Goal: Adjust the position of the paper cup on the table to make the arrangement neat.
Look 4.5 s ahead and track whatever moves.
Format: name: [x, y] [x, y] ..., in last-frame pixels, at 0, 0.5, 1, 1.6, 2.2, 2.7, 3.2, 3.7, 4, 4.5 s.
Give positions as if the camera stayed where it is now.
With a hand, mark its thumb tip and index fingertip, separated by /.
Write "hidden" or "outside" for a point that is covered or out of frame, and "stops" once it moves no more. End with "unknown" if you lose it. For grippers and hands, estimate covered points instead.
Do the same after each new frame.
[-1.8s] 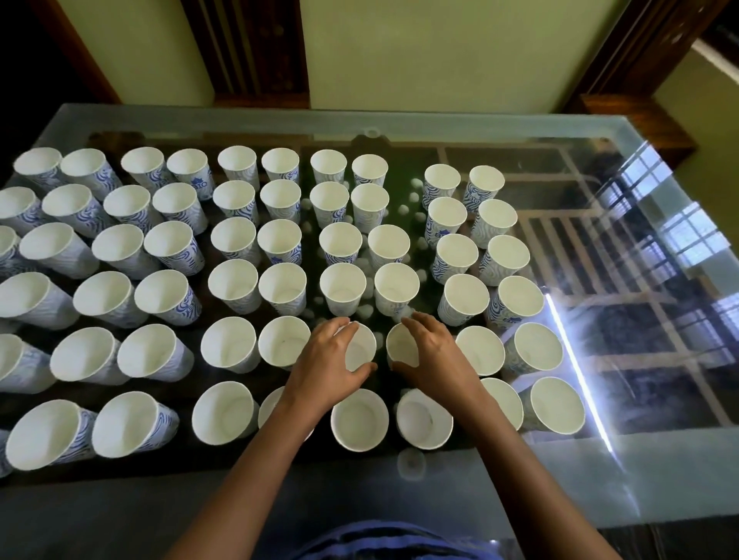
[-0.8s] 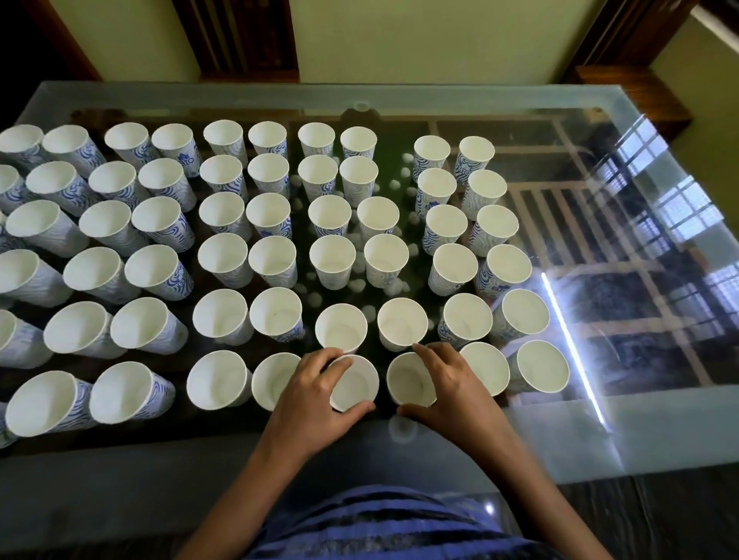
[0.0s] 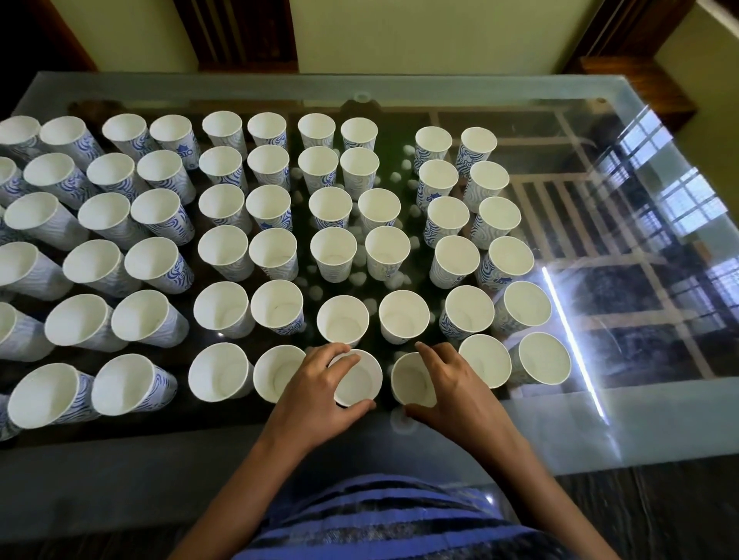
white paper cup with blue pattern: [343, 321] [348, 318] [352, 323] [350, 336] stops
white paper cup with blue pattern: [334, 254] [334, 254] [334, 254] [339, 251] [347, 275] [343, 285] stops
white paper cup with blue pattern: [387, 253] [387, 253] [387, 253] [383, 249] [386, 271] [395, 279] stops
white paper cup with blue pattern: [330, 209] [330, 209] [330, 209] [330, 209] [330, 209] [332, 208] [339, 215] [338, 233] stops
white paper cup with blue pattern: [379, 210] [379, 210] [379, 210] [379, 210] [379, 210] [377, 207] [375, 212] [376, 224] stops
left hand: [370, 405]/[356, 357] [363, 330]/[342, 289] [366, 329]/[347, 291] [354, 253]/[332, 223] [359, 277]/[339, 244] [347, 224]/[325, 197] [350, 211]/[329, 185] [350, 227]/[330, 200] [349, 227]/[330, 200] [346, 210]/[327, 185]
right hand: [399, 404]/[413, 333] [384, 333]/[397, 282] [382, 337]/[392, 281] [367, 257]/[384, 220] [369, 277]/[385, 240] [368, 224]/[381, 190] [362, 217]/[373, 184] [362, 230]/[373, 198] [362, 230]/[373, 196] [358, 212]/[371, 179]

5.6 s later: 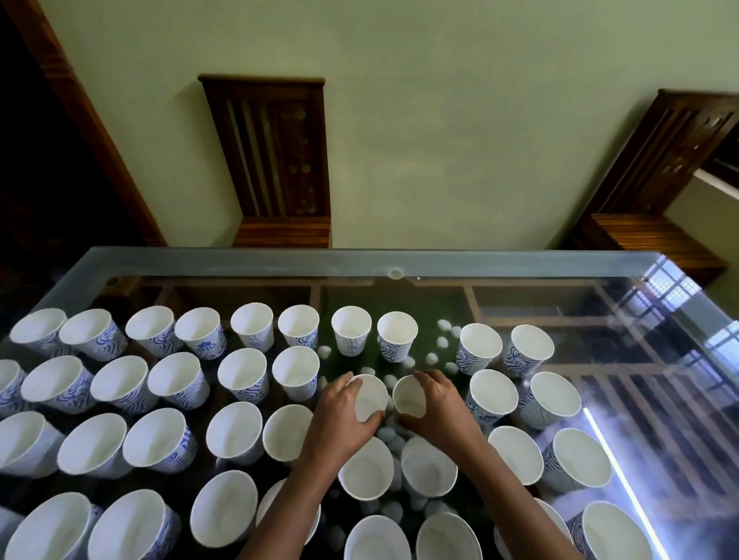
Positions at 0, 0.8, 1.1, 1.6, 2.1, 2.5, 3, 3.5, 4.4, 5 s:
white paper cup with blue pattern: [368, 398] [364, 407] [364, 407] [364, 407] [364, 407] [364, 407] [368, 348] [362, 404] stops
white paper cup with blue pattern: [410, 397] [416, 402] [416, 402] [416, 402] [416, 402] [416, 402] [410, 348] [414, 406] stops
white paper cup with blue pattern: [351, 329] [355, 323] [360, 331] [367, 349] [360, 351] stops
white paper cup with blue pattern: [396, 335] [392, 331] [396, 336] [404, 347] [413, 346] [413, 347] [409, 350] stops
left hand: [381, 404]/[361, 368] [370, 325]/[351, 299] [372, 335]/[356, 308] [381, 353]/[363, 320] [426, 347]/[409, 316] [428, 349]/[410, 319] [386, 349]/[371, 321] [226, 475]/[220, 434] outside outside
right hand: [395, 415]/[411, 364] [378, 342]/[393, 307] [387, 345]/[400, 310] [392, 359]/[405, 318] [464, 349]/[477, 317] [457, 357]/[468, 321] [405, 349]/[415, 307] [259, 494]/[277, 434] outside outside

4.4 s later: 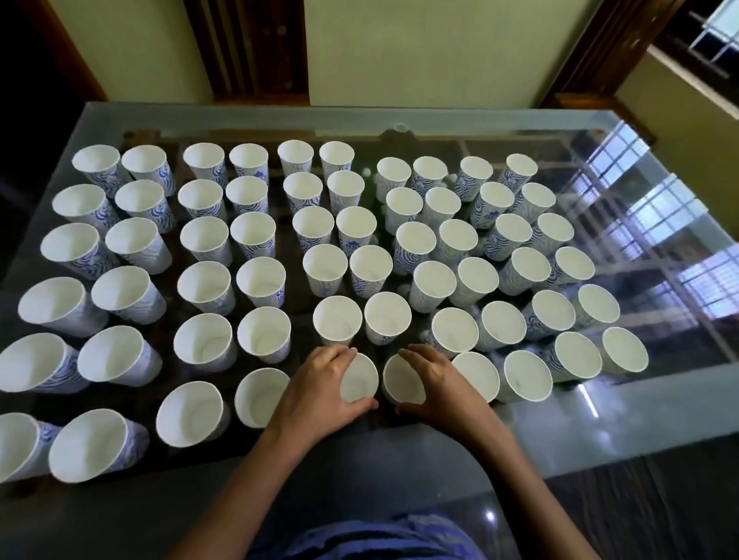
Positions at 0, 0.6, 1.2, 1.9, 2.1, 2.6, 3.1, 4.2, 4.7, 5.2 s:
white paper cup with blue pattern: [356, 379] [356, 399] stops
white paper cup with blue pattern: [337, 320] [337, 320] [337, 320] [337, 320] [337, 320] [337, 320] [337, 320] [344, 319] [344, 342] [340, 343]
white paper cup with blue pattern: [387, 318] [387, 318] [387, 318] [387, 318] [387, 318] [387, 318] [387, 318] [382, 315] [387, 337] [394, 337]
left hand: [377, 399]/[357, 342] [373, 419]/[359, 361] [395, 367]/[380, 328] [454, 346]/[452, 304] [455, 342]/[452, 302] [493, 379]/[481, 334] [490, 404]/[480, 352] [355, 333]/[338, 293] [357, 356]/[342, 313] [370, 415]/[350, 369]
right hand: [392, 407]/[395, 343] [397, 422]/[396, 356] [449, 357]/[452, 322] [495, 340]/[494, 298] [495, 340]/[496, 296] [513, 387]/[518, 337] [513, 399]/[520, 347] [374, 333]/[376, 286] [379, 356]/[378, 304] [393, 421]/[398, 353]

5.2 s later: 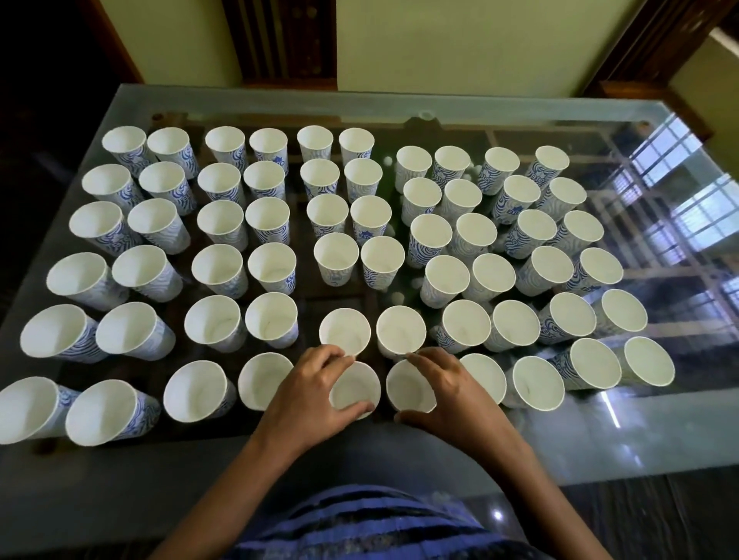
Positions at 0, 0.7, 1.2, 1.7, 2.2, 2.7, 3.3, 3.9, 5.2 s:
white paper cup with blue pattern: [336, 257] [336, 257] [336, 257] [340, 251] [342, 265] [347, 283] stops
white paper cup with blue pattern: [382, 261] [382, 261] [382, 261] [377, 252] [378, 262] [386, 278] [387, 279] [393, 281] [393, 281]
left hand: [368, 408]/[352, 360] [369, 419]/[359, 366] [351, 346]/[338, 315] [352, 259]/[332, 230] [354, 274]/[336, 239] [360, 293]/[342, 256] [355, 296]/[337, 259] [360, 414]/[343, 366] [360, 353]/[336, 312]
right hand: [392, 416]/[402, 348] [406, 421]/[402, 353] [390, 336]/[395, 294] [368, 266]/[379, 232] [365, 276]/[377, 234] [371, 294]/[383, 248] [374, 296]/[385, 245] [407, 392]/[415, 336] [386, 353]/[398, 304]

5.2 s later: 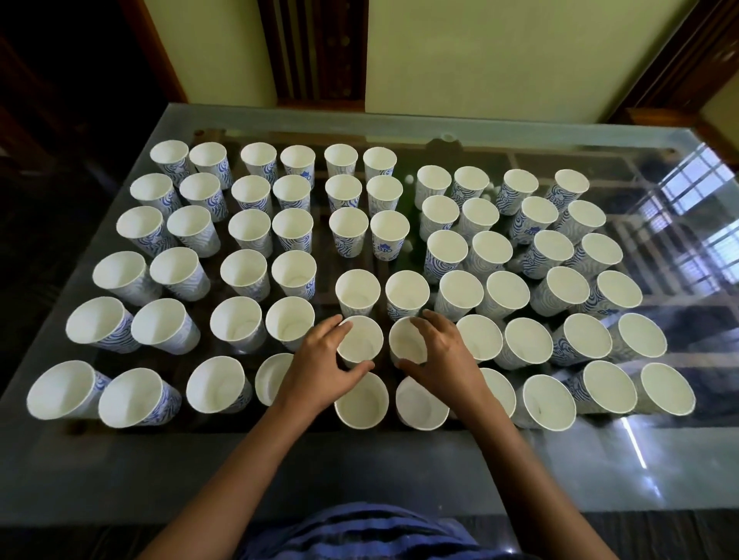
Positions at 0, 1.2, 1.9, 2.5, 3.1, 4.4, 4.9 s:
white paper cup with blue pattern: [349, 231] [352, 228] [356, 238] [360, 249] [359, 256] [359, 297] [356, 255]
white paper cup with blue pattern: [389, 234] [388, 233] [395, 251] [396, 253] [398, 251] [405, 298] [401, 260]
left hand: [372, 359]/[351, 318] [363, 231]/[349, 205] [363, 242]/[349, 216] [371, 251]/[355, 222] [369, 259]/[354, 227] [369, 306]/[354, 273] [368, 262]/[351, 237]
right hand: [397, 361]/[411, 314] [383, 243]/[394, 210] [383, 259]/[395, 219] [383, 258]/[395, 218] [385, 257]/[403, 217] [395, 310]/[404, 262] [388, 264]/[401, 228]

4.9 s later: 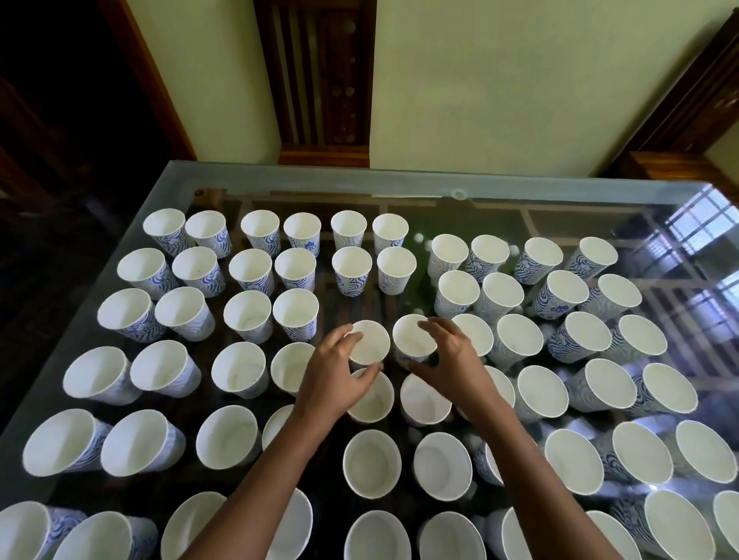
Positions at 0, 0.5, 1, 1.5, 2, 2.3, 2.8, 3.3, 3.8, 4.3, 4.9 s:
white paper cup with blue pattern: [352, 270] [352, 270] [352, 270] [357, 265] [364, 282] [369, 292] stops
white paper cup with blue pattern: [395, 270] [395, 270] [395, 270] [392, 267] [402, 284] [406, 294] [407, 293] stops
white paper cup with blue pattern: [349, 229] [349, 229] [349, 229] [349, 229] [349, 229] [349, 229] [349, 229] [354, 223] [362, 240] [369, 252] [368, 253]
white paper cup with blue pattern: [389, 232] [389, 232] [389, 232] [389, 232] [389, 232] [389, 232] [389, 232] [385, 230] [391, 243] [401, 257] [402, 255]
left hand: [381, 362]/[361, 329] [383, 352]/[368, 313] [376, 309]/[363, 282] [367, 262]/[349, 239] [374, 287]/[361, 257] [378, 299]/[368, 264] [380, 295]/[368, 258] [369, 220]/[355, 195] [370, 238]/[354, 211] [383, 257]/[362, 223] [380, 258]/[361, 224]
right hand: [405, 364]/[418, 318] [397, 360]/[406, 313] [396, 310]/[405, 272] [381, 277]/[394, 244] [391, 295]/[403, 258] [393, 304]/[406, 264] [393, 298]/[405, 258] [375, 238]/[386, 204] [387, 249]/[391, 222] [393, 266]/[401, 237] [395, 262]/[404, 230]

